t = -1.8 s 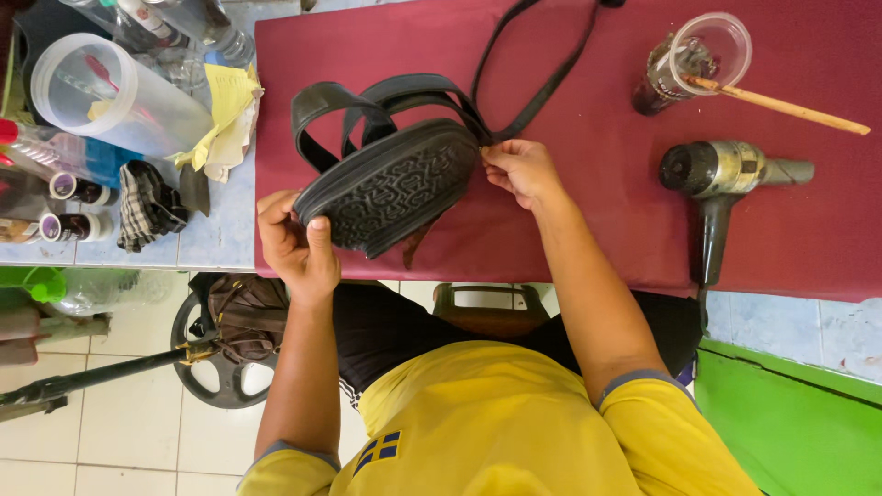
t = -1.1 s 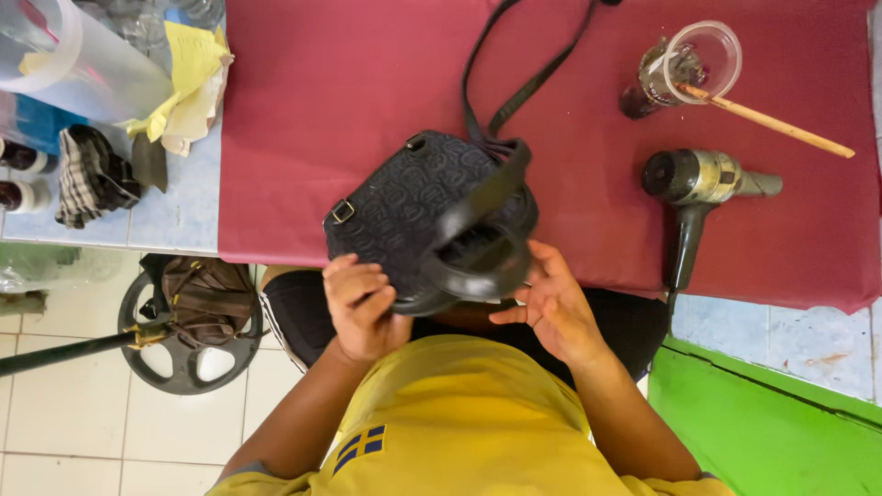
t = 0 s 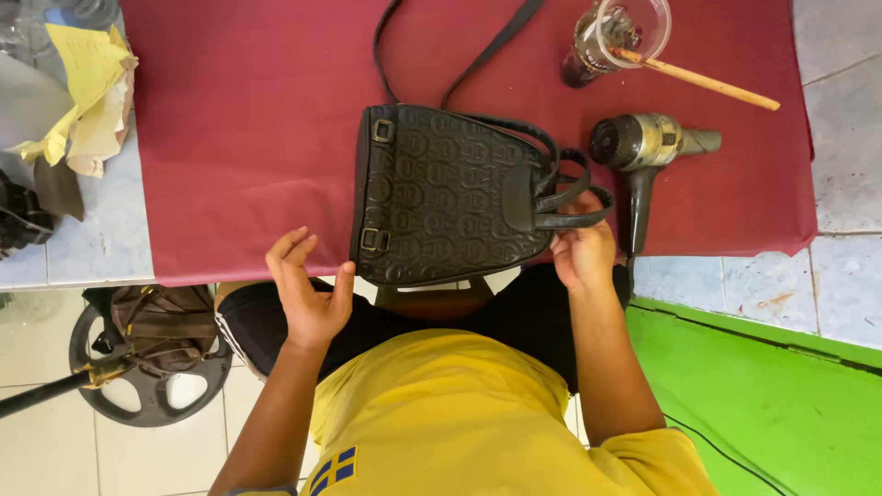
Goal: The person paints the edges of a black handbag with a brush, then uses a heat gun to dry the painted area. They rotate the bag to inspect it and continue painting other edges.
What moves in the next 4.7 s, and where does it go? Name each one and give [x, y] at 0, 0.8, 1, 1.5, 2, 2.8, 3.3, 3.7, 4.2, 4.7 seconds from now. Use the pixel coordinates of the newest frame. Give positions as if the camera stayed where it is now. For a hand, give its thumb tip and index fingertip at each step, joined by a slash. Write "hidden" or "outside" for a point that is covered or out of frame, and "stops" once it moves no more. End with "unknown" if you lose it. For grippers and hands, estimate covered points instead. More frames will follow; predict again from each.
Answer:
black embossed leather bag: [452, 196] [447, 189] [443, 187] [395, 178] [386, 164] [360, 199] [117, 300] [92, 350] [143, 306] [318, 227]
left hand: [350, 267]/[321, 246] [323, 235]/[353, 214] [324, 245]/[338, 217] [265, 280]/[250, 217] [257, 299]/[228, 231] [172, 304]/[208, 249] outside/[26, 433] outside/[47, 450] [79, 420]/[86, 372] [223, 374]/[173, 247]
right hand: [574, 211]/[572, 199] [541, 214]/[552, 196] [549, 202]/[552, 184] [561, 181]/[552, 154] [556, 217]/[559, 155] [503, 285]/[529, 202] [305, 271]/[266, 207] [253, 310]/[201, 252] [272, 291]/[242, 279] [484, 216]/[483, 177]

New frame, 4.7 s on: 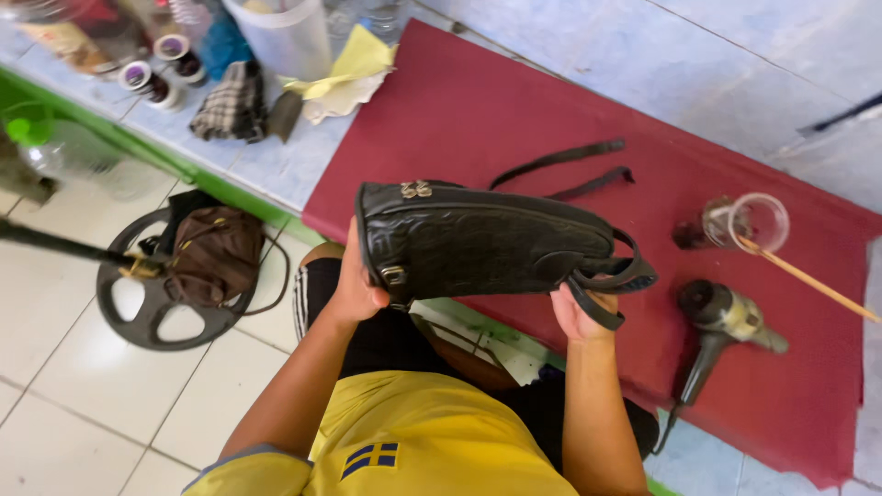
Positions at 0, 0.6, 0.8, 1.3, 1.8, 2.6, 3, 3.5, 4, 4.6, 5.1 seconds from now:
black embossed leather bag: [485, 244] [560, 272] [565, 277] [540, 240] [517, 247] [528, 267] [557, 289] [561, 288] [545, 281] stops
wooden paintbrush: [813, 281] [813, 281] [813, 281] [813, 281] [813, 281] [813, 281] [813, 281] [813, 281] [821, 275] [799, 295] [786, 290]
left hand: [373, 311]/[380, 204] [484, 345]/[455, 210] [495, 353]/[468, 215] [437, 207]/[419, 175] [405, 202]/[437, 207] [417, 238]/[436, 197] [493, 344]/[476, 217] [495, 350]/[499, 226] [485, 342]/[483, 225] stops
right hand: [598, 301]/[615, 272] [634, 302]/[654, 264] [635, 294]/[656, 251] [684, 296]/[674, 235] [661, 285]/[633, 233] [674, 299]/[644, 258] [680, 317]/[649, 292] [686, 336]/[661, 337] [769, 254]/[774, 255] [749, 280]/[747, 269] [742, 278]/[743, 267]

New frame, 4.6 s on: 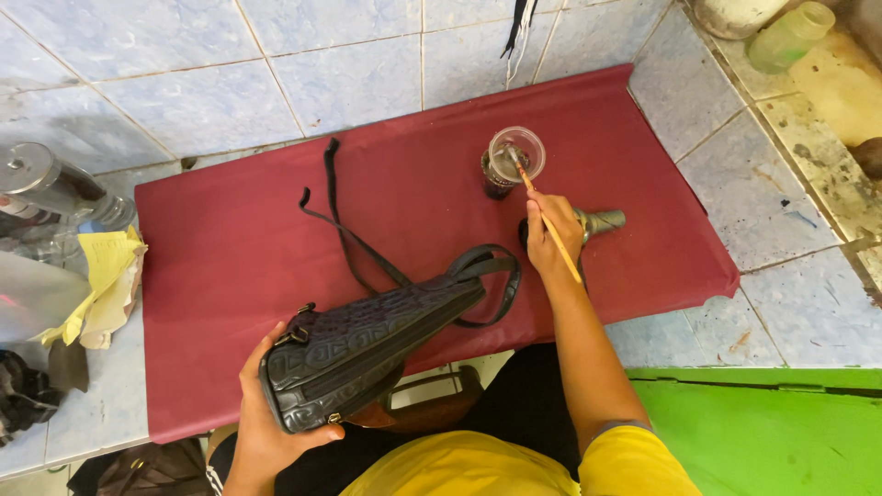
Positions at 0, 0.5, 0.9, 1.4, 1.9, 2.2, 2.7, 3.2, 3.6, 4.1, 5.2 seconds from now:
black embossed leather bag: [362, 347] [363, 343] [362, 347] [367, 346] [350, 357] [347, 360] [342, 362] [347, 359] [355, 357] [372, 346] [388, 346]
wooden paintbrush: [546, 218] [538, 218] [530, 219] [549, 250] [420, 391] [385, 424] [400, 423] [382, 436] [425, 403] [435, 393] [482, 363]
left hand: [338, 447]/[272, 342] [338, 446]/[273, 341] [338, 450]/[269, 342] [349, 439]/[277, 343] [364, 454]/[291, 352] [369, 455]/[299, 353] [368, 458]/[300, 354] [369, 457]/[301, 354] [364, 460]/[296, 358] stops
right hand: [535, 209]/[530, 201] [532, 210]/[527, 200] [533, 208]/[529, 199] [581, 234]/[580, 221] [513, 383]/[513, 361] [476, 421]/[475, 400] [494, 415]/[484, 399] [477, 426]/[466, 414] [510, 393]/[498, 385] [509, 394]/[493, 392] [546, 370]/[529, 367]

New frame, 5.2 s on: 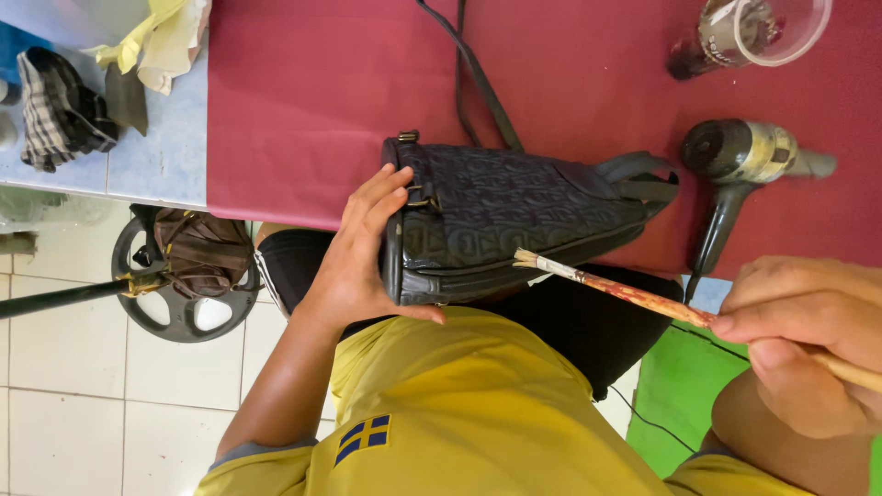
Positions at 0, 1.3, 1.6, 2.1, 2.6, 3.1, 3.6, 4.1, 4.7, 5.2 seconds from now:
wooden paintbrush: [710, 321] [803, 292] [805, 280] [768, 309] [655, 304] [632, 306] [684, 296] [734, 281] [789, 255] [815, 231]
left hand: [444, 332]/[405, 200] [433, 331]/[397, 202] [433, 332]/[398, 203] [437, 335]/[401, 210] [450, 338]/[414, 218] [449, 339]/[415, 218] [445, 336]/[410, 217] stops
right hand: [766, 354]/[723, 333] [843, 304]/[808, 292] [846, 294]/[819, 278] [858, 344]/[807, 324] [706, 330]/[669, 301] [652, 322]/[621, 314] [732, 316]/[689, 308] [772, 288]/[726, 290] [808, 254]/[782, 263] [824, 226]/[798, 240]

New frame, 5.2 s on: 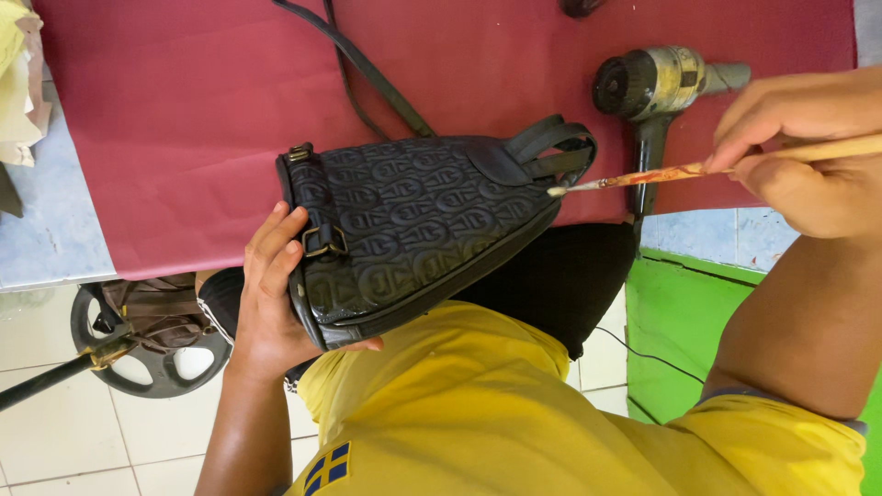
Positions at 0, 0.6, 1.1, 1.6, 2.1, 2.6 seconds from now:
wooden paintbrush: [724, 165] [717, 232] [645, 295] [616, 267] [531, 337] [533, 329]
left hand: [380, 354]/[296, 252] [381, 356]/[296, 252] [386, 359]/[300, 253] [389, 359]/[307, 255] [395, 358]/[319, 252] [390, 359]/[316, 250]
right hand: [731, 158]/[708, 178] [735, 231]/[704, 241] [693, 307]/[653, 295] [702, 267]/[658, 264] [570, 355]/[546, 338] [569, 361]/[549, 334]

